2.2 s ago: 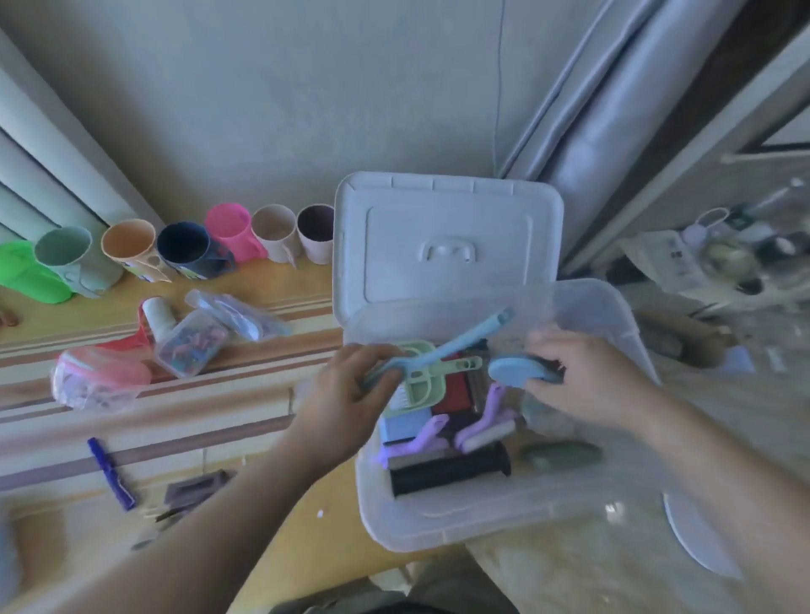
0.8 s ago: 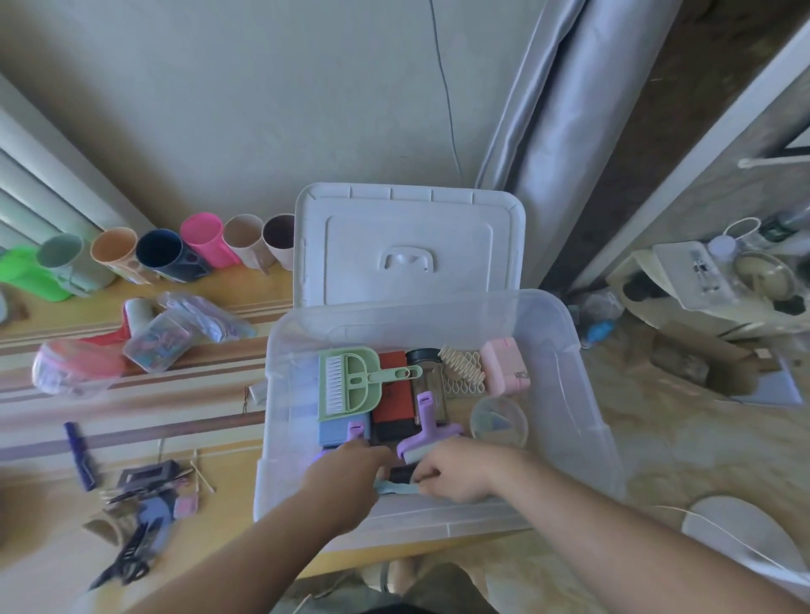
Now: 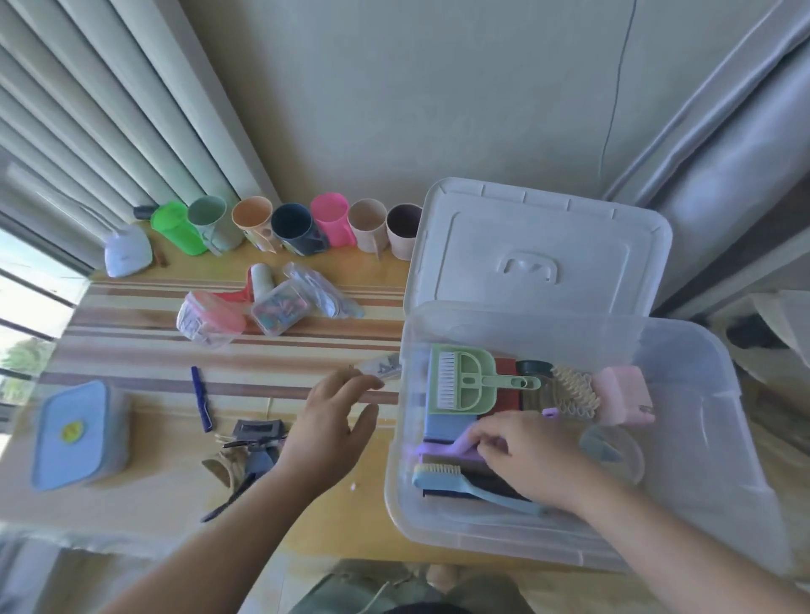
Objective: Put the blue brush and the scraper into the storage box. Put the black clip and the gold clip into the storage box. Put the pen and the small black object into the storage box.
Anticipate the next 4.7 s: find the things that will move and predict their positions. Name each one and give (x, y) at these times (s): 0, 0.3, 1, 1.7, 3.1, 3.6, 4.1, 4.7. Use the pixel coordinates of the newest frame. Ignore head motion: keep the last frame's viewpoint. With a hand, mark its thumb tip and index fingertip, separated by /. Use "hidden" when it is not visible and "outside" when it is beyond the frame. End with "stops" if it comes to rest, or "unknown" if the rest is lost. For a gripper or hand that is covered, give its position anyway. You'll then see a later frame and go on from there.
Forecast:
gold hair clip: (224, 468) hidden hidden (312, 348) (480, 485) (450, 469) stops
black rectangular hair clip: (258, 433) (258, 433) (242, 439) (387, 375) (523, 479) stops
black and silver pen: (251, 443) (251, 443) (251, 443) (251, 443) (251, 443) (251, 443) (251, 443) (240, 409)
left hand: (371, 410)/(377, 388) (253, 425)/(265, 401) (234, 456)/(235, 431) (331, 372)/(327, 345) (458, 486)/(477, 474) (419, 432)/(436, 410) (172, 428)/(178, 397) (186, 412)/(193, 409)
right hand: (487, 440)/(469, 452) (339, 388)/(324, 389) (261, 446)/(240, 414) (378, 373)/(368, 372) (564, 494)/(565, 490) (498, 446)/(486, 408) (285, 419)/(272, 392) (266, 413)/(258, 402)

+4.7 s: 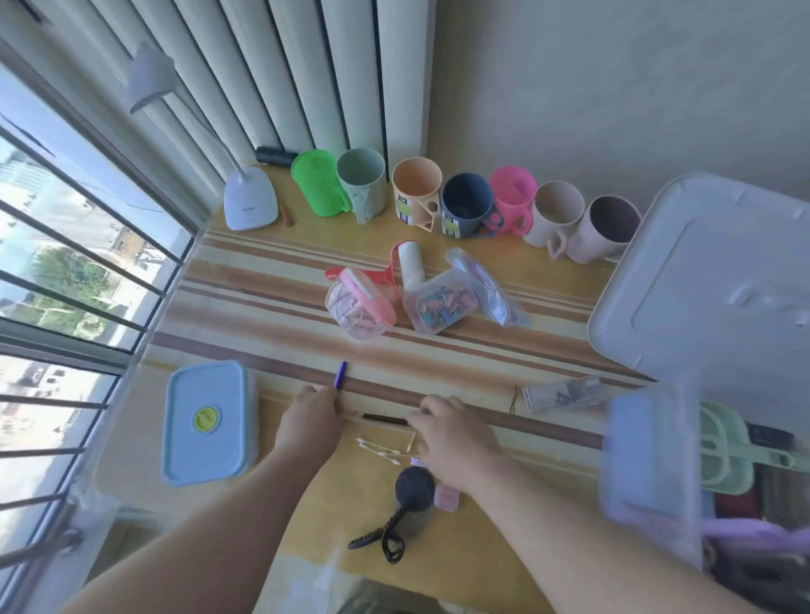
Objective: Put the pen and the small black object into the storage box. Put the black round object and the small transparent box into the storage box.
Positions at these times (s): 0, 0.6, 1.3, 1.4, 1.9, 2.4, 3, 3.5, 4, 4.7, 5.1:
blue pen: (339, 380) (400, 493) outside outside (804, 606) outside outside hidden hidden hidden hidden
black and silver pen: (392, 420) (456, 423) outside outside outside stops
black looped hair claw: (383, 537) (393, 523) (753, 511) outside hidden hidden (729, 590) stops
black round object: (415, 487) (415, 487) (415, 487) (415, 487) (415, 487) (415, 487) (415, 487) (415, 487) (417, 486) (400, 351) (400, 351)
small slim transparent box: (563, 394) (563, 394) (563, 394) (563, 394) (563, 394) (563, 394) (563, 394) (563, 394) (553, 398) (539, 404) (511, 396)
left hand: (329, 413)/(333, 409) (410, 530)/(396, 510) (783, 534)/(762, 514) outside outside/(758, 584) outside outside (464, 508)/(454, 465) (411, 511)/(426, 471) (408, 410)/(420, 370) (403, 409)/(397, 363)
right hand: (430, 435)/(414, 417) (474, 424)/(475, 420) outside outside outside outside outside (794, 482)/(784, 477) (551, 404)/(524, 380) (572, 413)/(552, 385) (528, 415)/(522, 387)

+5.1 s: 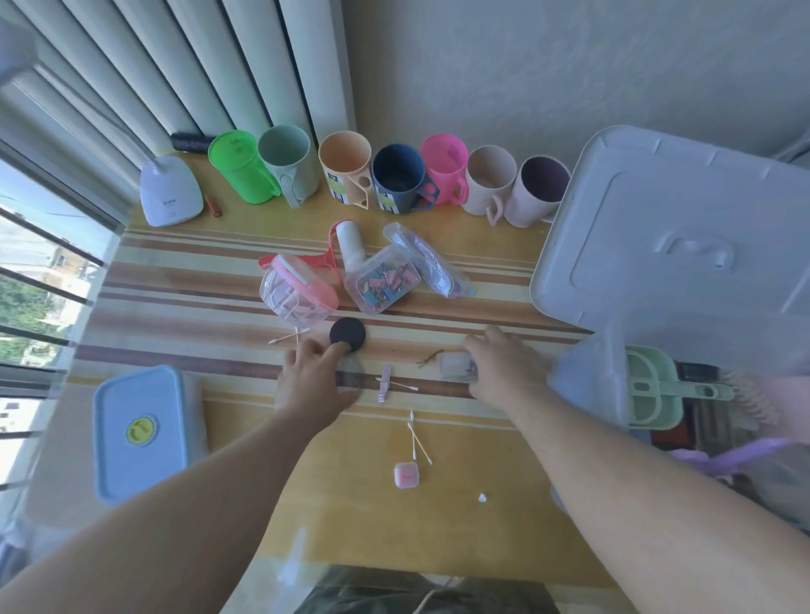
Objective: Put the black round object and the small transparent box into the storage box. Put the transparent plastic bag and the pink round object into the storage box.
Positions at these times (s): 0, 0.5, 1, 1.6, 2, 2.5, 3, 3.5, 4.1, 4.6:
black round object: (347, 334) (349, 333) (357, 336) (713, 379) (782, 470) outside outside outside outside hidden
small slim transparent box: (459, 365) (449, 350) (562, 339) outside (714, 514) (732, 498) stops
left hand: (355, 392)/(344, 347) (347, 356)/(348, 350) (355, 354)/(348, 330) (689, 368)/(711, 344) (754, 454)/(770, 439) outside/(806, 439) (807, 472)/outside outside outside (512, 343)/(516, 303)
right hand: (478, 382)/(470, 355) (458, 375)/(453, 342) (569, 373)/(573, 323) outside (749, 538)/(712, 488) outside outside outside outside (750, 369)/(750, 329)

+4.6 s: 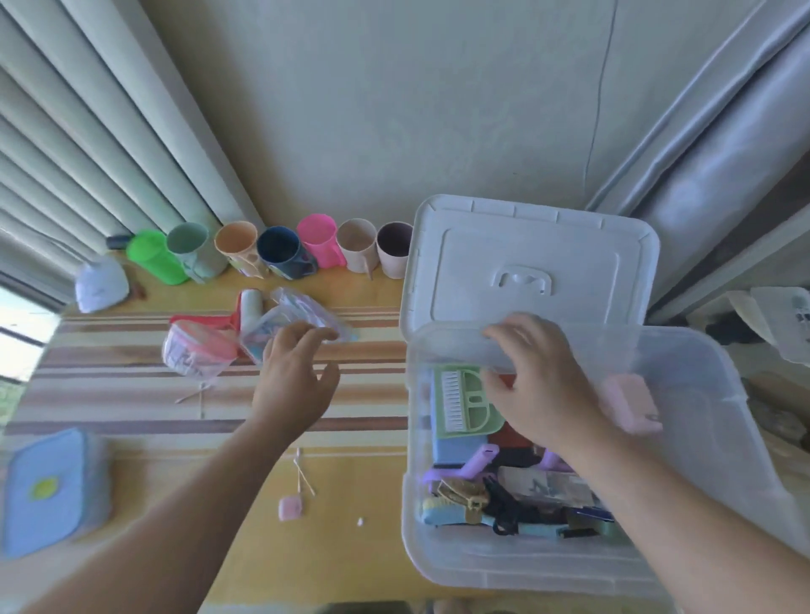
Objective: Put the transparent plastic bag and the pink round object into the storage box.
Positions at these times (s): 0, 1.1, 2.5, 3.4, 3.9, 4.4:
transparent plastic bag of pastel items: (313, 313) (309, 324) (492, 404) (490, 424) stops
clear box of colorful clips: (263, 334) (272, 358) (453, 411) (554, 507) (548, 502) (547, 502)
left hand: (332, 371)/(333, 338) (259, 387)/(255, 332) (466, 457)/(449, 380) (571, 560)/(575, 465) (489, 486)/(502, 449) (281, 418)/(274, 365)
right hand: (492, 366)/(490, 336) (316, 343)/(323, 333) (527, 413)/(526, 396) (596, 541)/(570, 478) (594, 517)/(584, 467) (410, 392)/(402, 347)

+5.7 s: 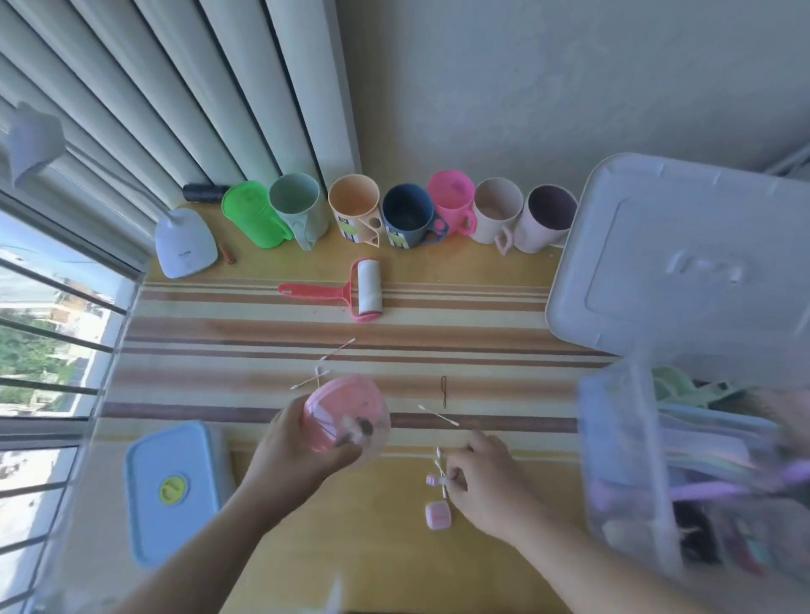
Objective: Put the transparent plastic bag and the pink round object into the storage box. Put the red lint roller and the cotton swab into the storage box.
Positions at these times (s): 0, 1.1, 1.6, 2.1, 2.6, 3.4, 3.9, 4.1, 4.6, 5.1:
round container with pink lid: (346, 418) (423, 425) outside outside outside outside outside outside stops
small pink cube: (438, 515) (467, 502) outside outside hidden hidden hidden hidden hidden hidden
small purple hair clip: (435, 480) (442, 538) stops
thin dark hairpin: (444, 391) (444, 391) (444, 391) (444, 391) (444, 391) (444, 391) (444, 391) (444, 391) (444, 391) (428, 411)
left hand: (358, 449)/(332, 405) (445, 469)/(410, 418) outside outside outside (772, 570)/(760, 537) (779, 595)/(779, 505) (789, 578)/(794, 489) (284, 393)/(277, 339) (323, 315)/(326, 267)
right hand: (449, 474)/(454, 482) (480, 521)/(482, 510) outside outside outside outside outside outside (455, 421)/(464, 381) (426, 412)/(431, 407)

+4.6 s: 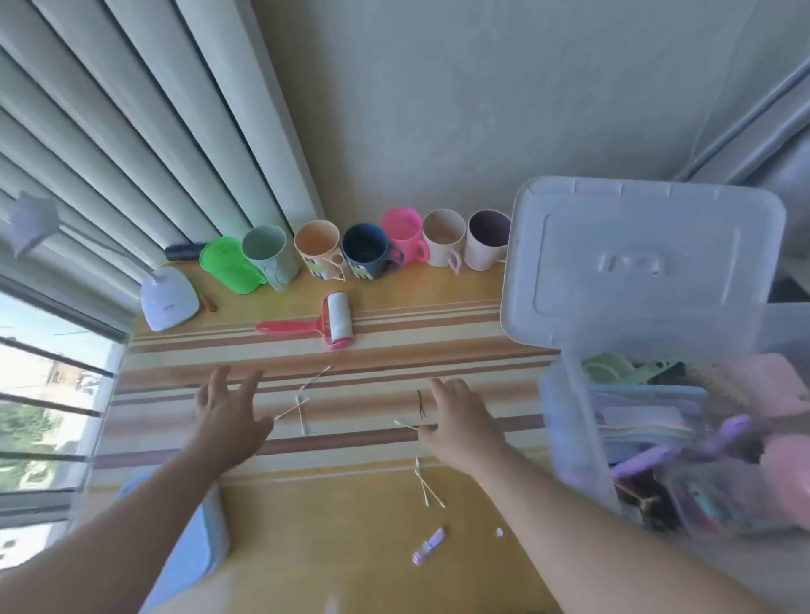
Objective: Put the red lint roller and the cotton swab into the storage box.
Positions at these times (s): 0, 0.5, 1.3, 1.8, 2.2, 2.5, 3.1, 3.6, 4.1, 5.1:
red lint roller: (323, 323) (323, 323) (354, 386) (654, 431) (701, 436) (729, 367) (734, 392) stops
thin dark hairpin: (420, 404) (405, 425) (474, 407) (740, 453) (807, 450) outside outside hidden hidden hidden
pair of cotton swabs: (297, 409) (297, 409) (297, 409) (297, 409) (297, 409) (297, 409) (297, 409) (297, 409) (297, 409) (313, 415)
pair of cotton swabs: (425, 485) (425, 485) (425, 485) (425, 485) (425, 485) (425, 485) (425, 485) (425, 485) (425, 485) (404, 482)
left hand: (266, 421)/(256, 372) (299, 347)/(299, 304) (345, 426)/(342, 414) (647, 466)/(632, 447) (730, 466)/(688, 462) (739, 396)/(733, 372) (725, 392)/(721, 365) (631, 495)/(604, 453) (361, 489)/(351, 441) (295, 418)/(296, 426)
right hand: (423, 425)/(429, 388) (402, 426)/(407, 420) (481, 419)/(482, 424) (763, 474)/(784, 481) outside outside outside (689, 517)/(681, 521) (497, 477)/(481, 455) (421, 497)/(425, 497)

